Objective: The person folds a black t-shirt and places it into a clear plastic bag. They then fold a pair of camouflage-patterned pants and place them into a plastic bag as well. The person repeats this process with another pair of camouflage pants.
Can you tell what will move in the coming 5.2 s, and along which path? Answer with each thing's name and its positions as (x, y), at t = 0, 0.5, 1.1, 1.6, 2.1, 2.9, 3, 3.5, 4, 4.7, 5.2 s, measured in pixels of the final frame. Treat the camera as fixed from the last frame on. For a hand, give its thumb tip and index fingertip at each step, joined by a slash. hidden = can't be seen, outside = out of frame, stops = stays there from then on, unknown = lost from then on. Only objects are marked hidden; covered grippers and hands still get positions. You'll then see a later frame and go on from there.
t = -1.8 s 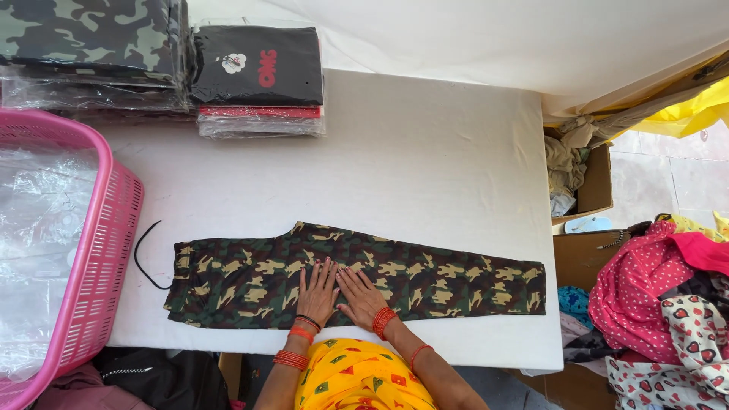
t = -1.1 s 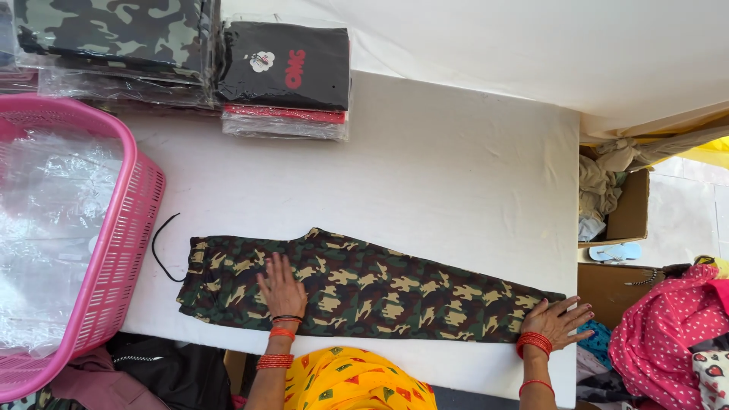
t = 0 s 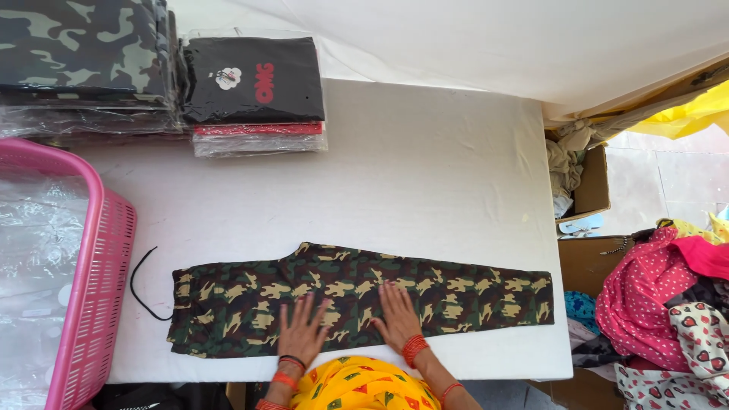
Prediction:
camouflage pants with black drawstring: (355, 298) (355, 298) (358, 301) (358, 302) (353, 307) (359, 304) (359, 304) (360, 302) (360, 300) (302, 304) (305, 307)
left hand: (329, 326)/(325, 298) (262, 310)/(247, 288) (306, 256)/(311, 249) (309, 281)/(313, 269) (310, 276)/(312, 262) (331, 281)/(324, 254) (330, 281)/(323, 254) (353, 285)/(342, 254) (358, 292)/(348, 264) (328, 288)/(334, 290) (382, 301)/(380, 282)
right hand: (367, 319)/(376, 285) (539, 292)/(567, 283) (466, 313)/(480, 294) (444, 314)/(448, 295) (331, 289)/(333, 259) (433, 266)/(445, 243) (468, 270)/(485, 251) (531, 291)/(561, 283) (523, 292)/(539, 298) (352, 360)/(345, 345) (355, 344)/(358, 323)

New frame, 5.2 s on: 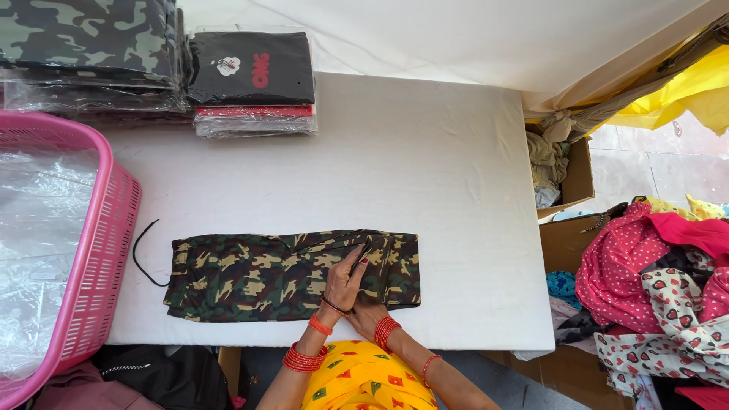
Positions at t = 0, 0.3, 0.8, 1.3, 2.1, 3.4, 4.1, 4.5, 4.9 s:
camouflage pants with black drawstring: (294, 274) (285, 276) (286, 277) (285, 276) (283, 276) (325, 279) (358, 287) (340, 281) (337, 281)
left hand: (366, 262)/(364, 246) (297, 253)/(293, 239) (274, 260)/(272, 252) (277, 266)/(271, 260) (313, 274)/(302, 253) (355, 272)/(341, 249) (385, 289)/(397, 278) (358, 312)/(373, 306) (361, 329)/(375, 332)
right hand: (343, 314)/(347, 296) (368, 298)/(375, 282) (366, 301)/(375, 286) (366, 302)/(375, 287) (365, 303)/(368, 272) (431, 259)/(426, 256) (426, 260)/(429, 249) (302, 267)/(308, 250) (292, 269)/(297, 253)

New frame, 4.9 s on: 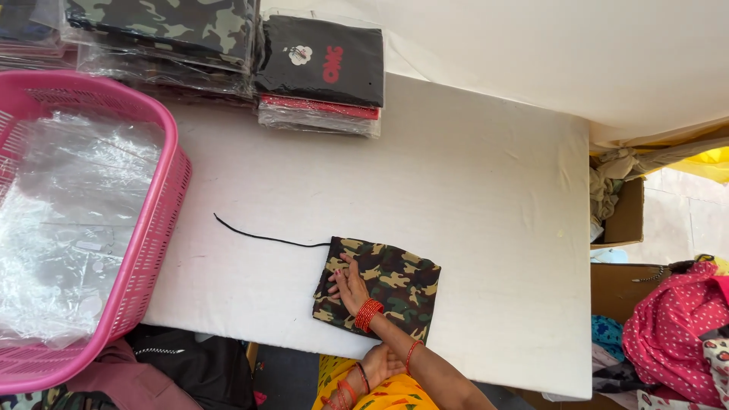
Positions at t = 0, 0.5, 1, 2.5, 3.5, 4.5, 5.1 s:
camouflage pants with black drawstring: (378, 289) (378, 286) (378, 286) (410, 242) stops
left hand: (392, 340)/(404, 345) (387, 281)/(386, 255) (356, 251)/(350, 226) (339, 325)/(336, 321) (284, 274)/(282, 256) (156, 203)/(165, 171) (147, 183)/(153, 168)
right hand: (337, 270)/(343, 254) (390, 274)/(407, 249) (426, 288)/(448, 274) (404, 311)/(402, 286) (385, 299)/(388, 269) (426, 317)/(446, 303) (425, 314)/(442, 301)

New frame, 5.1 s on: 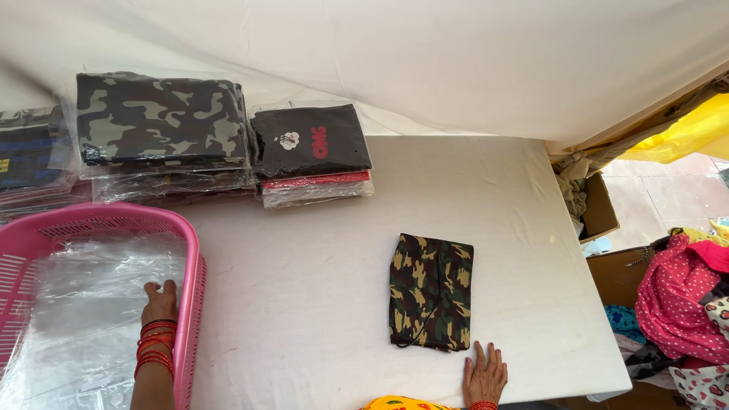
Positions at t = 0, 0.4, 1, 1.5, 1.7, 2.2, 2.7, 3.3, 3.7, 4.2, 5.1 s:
camouflage pants with black drawstring: (431, 292) (431, 292) (431, 292) (431, 292) (431, 292) (431, 292) (431, 292) (433, 288) (432, 290) (441, 279) (454, 303)
clear plastic bag: hidden (109, 312) (108, 314) (168, 268) (166, 263) (116, 278) (306, 252) (316, 283) stops
left hand: (168, 303)/(171, 287) (169, 308)/(161, 291) (168, 304)/(157, 313) (239, 262)/(236, 265) (235, 265)/(234, 266) (132, 280)/(130, 302) (365, 304)/(373, 303) (397, 321)/(391, 308) (415, 319)/(396, 310) (451, 334)/(436, 311) (366, 310)/(359, 302)
right hand: (467, 358)/(478, 340) (470, 357)/(480, 340) (469, 357)/(479, 341) (471, 356)/(482, 339) (471, 356)/(481, 338) (477, 354)/(486, 337) (475, 352)/(483, 334) (471, 310)/(479, 303) (456, 309)/(466, 309) (435, 299)/(444, 295) (465, 336)/(473, 323)

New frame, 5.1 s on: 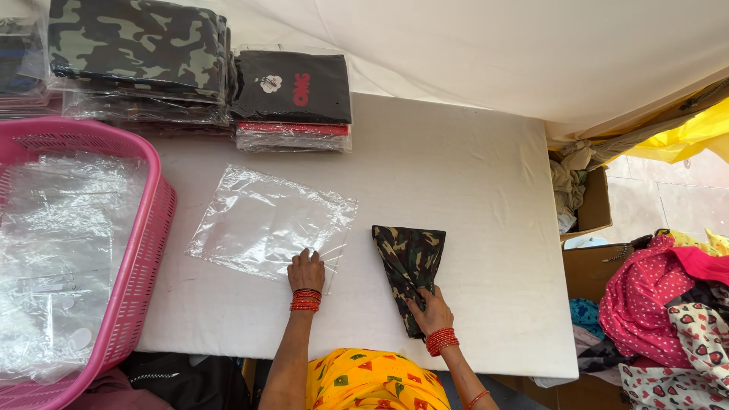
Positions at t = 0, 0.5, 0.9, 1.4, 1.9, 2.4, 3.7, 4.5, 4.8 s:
camouflage pants with black drawstring: (409, 271) (411, 263) (365, 275) (371, 281) (377, 285) (363, 274) (338, 273) (316, 245) (316, 245)
clear plastic bag: (275, 225) (296, 238) (290, 238) (308, 232) (331, 238) (323, 245) (316, 253) (322, 250) (324, 252)
left hand: (320, 263)/(314, 254) (333, 288)/(342, 280) (322, 292)/(328, 279) (326, 295)/(337, 256) (347, 312)/(360, 275) (345, 314)/(361, 277) (330, 326)/(349, 289) (335, 332)/(356, 294) (336, 330)/(358, 294)
right hand: (408, 301)/(420, 292) (410, 293)/(418, 282) (389, 312)/(388, 300) (397, 307)/(390, 301) (406, 312)/(403, 299) (388, 303)/(387, 291) (368, 312)/(382, 289) (359, 266)/(370, 258) (356, 269)/(366, 251)

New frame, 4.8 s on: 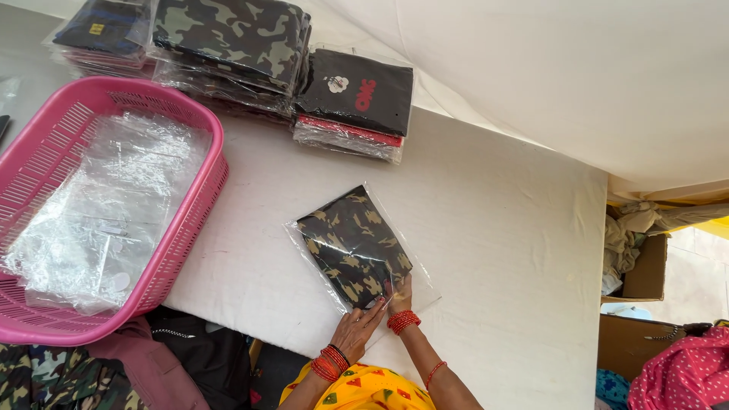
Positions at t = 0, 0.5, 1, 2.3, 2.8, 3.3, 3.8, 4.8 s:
camouflage pants with black drawstring: (354, 247) (360, 252) (360, 252) (382, 256) (383, 250) (380, 254) (378, 258) (369, 279)
clear plastic bag: (360, 255) (362, 261) (362, 261) (380, 268) (383, 255) (378, 254) (377, 258) (367, 279)
left hand: (354, 334)/(383, 305) (372, 320)/(373, 293) (358, 355)/(368, 331) (333, 310)/(333, 305) (326, 287)/(328, 283) (319, 278)/(315, 278) (316, 273)/(309, 271) (355, 302)/(334, 275)
right hand: (386, 280)/(400, 265) (443, 300)/(458, 288) (411, 292)/(415, 270) (423, 312)/(434, 285) (431, 300)/(429, 287) (414, 313)/(412, 309) (396, 329)/(394, 323) (402, 286)/(410, 259)

